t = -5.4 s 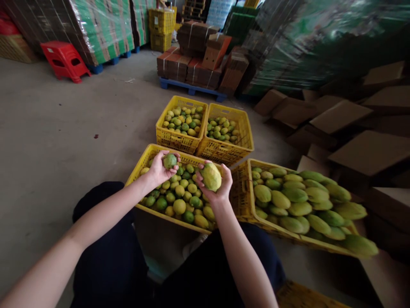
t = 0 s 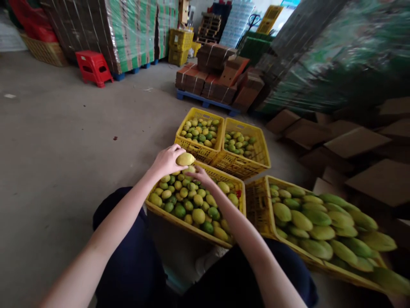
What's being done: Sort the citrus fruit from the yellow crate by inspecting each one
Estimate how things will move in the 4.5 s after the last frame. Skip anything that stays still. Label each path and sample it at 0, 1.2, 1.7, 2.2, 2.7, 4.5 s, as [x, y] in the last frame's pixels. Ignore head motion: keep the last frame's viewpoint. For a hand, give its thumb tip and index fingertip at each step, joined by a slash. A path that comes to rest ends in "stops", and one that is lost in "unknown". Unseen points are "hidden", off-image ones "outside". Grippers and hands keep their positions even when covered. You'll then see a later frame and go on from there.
oval yellow citrus fruit: [185, 159] [225, 175] [221, 175] [226, 171] hidden [206, 178]
round green and yellow citrus fruit: [190, 170] [244, 180] [239, 181] [245, 179] [227, 185] [235, 190]
left hand: [186, 166]/[185, 154] [229, 184]/[225, 171] [225, 171]/[221, 171] [228, 179]/[225, 164] unknown
right hand: [185, 172]/[192, 169] [234, 185]/[246, 175] [245, 177]/[236, 174] [242, 181]/[247, 174] [231, 178]/[228, 181] [236, 180]/[233, 178]

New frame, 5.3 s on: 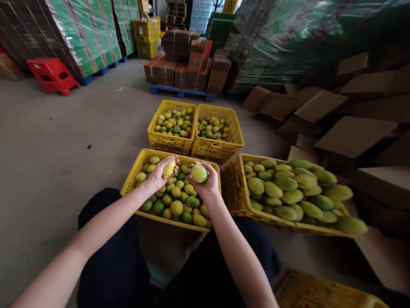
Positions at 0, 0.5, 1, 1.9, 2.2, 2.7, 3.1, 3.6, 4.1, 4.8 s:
oval yellow citrus fruit: [168, 169] [176, 170] [173, 177] [194, 167] [192, 172] [197, 171] [194, 173] [190, 172] hidden hidden
round green and yellow citrus fruit: [199, 174] [190, 167] [186, 166] [177, 163] [171, 163] [167, 165] [169, 171] [165, 167] [145, 156] [143, 156]
left hand: [175, 158]/[176, 156] [179, 165]/[184, 155] [174, 160]/[184, 159] [185, 173]/[183, 154] [173, 153]/[179, 156] [166, 155]/[172, 153] [167, 158]/[172, 157] [159, 160]/[164, 156] [139, 149]/[143, 145] [140, 152]/[142, 146]
right hand: [200, 163]/[197, 162] [185, 164]/[187, 156] [164, 183]/[171, 167] [190, 173]/[187, 160] [191, 163]/[186, 159] [202, 163]/[198, 157] [202, 163]/[192, 158] [198, 162]/[189, 157] unknown

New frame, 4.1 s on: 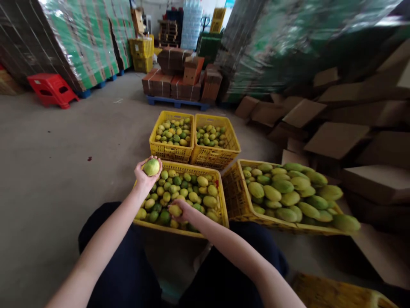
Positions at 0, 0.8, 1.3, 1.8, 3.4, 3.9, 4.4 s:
round green and yellow citrus fruit: [151, 167] [150, 168] [160, 179] [202, 156] hidden hidden hidden
left hand: [146, 161]/[149, 156] [146, 163]/[148, 158] [159, 172]/[162, 168] [198, 148]/[199, 149] [159, 222]/[157, 223] [159, 209]/[158, 204] [165, 192]/[162, 190]

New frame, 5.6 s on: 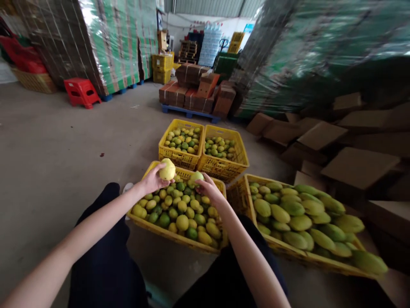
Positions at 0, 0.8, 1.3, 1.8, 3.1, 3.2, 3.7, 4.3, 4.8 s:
large bumpy yellow citrus fruit: [167, 169] [177, 174] [181, 175] [180, 176] [171, 178] [171, 181] [177, 185] [179, 188] [184, 185]
small oval green citrus fruit: hidden [201, 175] [199, 171] [194, 180] [201, 184] [198, 184] [187, 180] [171, 180] [173, 180]
left hand: [167, 165]/[173, 171] [185, 177]/[181, 167] [190, 183]/[184, 168] [183, 182]/[186, 166] [169, 169]/[178, 168] [168, 171]/[176, 167] [172, 175]/[179, 171] [166, 174]/[169, 175] [171, 169]/[176, 175]

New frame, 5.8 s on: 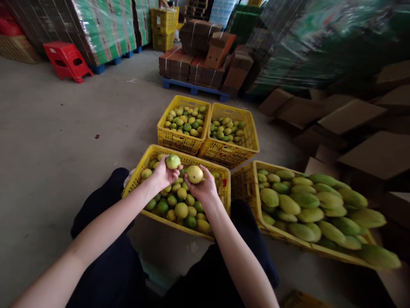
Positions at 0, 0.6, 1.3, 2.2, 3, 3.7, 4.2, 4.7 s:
large bumpy yellow citrus fruit: [194, 175] [205, 159] [202, 162] [192, 173] [197, 168] [199, 163] [209, 169] [227, 173]
small oval green citrus fruit: [173, 162] [181, 153] [185, 152] [175, 164] [177, 165] [180, 162] [179, 176] [183, 137]
left hand: [169, 156]/[179, 161] [189, 163]/[182, 146] [186, 159]/[182, 144] [176, 152]/[181, 157] [174, 158]/[182, 160] [189, 171]/[185, 155] [182, 170]/[184, 173] [186, 125]/[184, 126]
right hand: [198, 166]/[196, 167] [196, 167]/[209, 151] [193, 170]/[210, 157] [197, 160]/[190, 163] [202, 159]/[192, 163] [191, 169]/[203, 154] [216, 159]/[211, 160] [235, 163]/[226, 165]

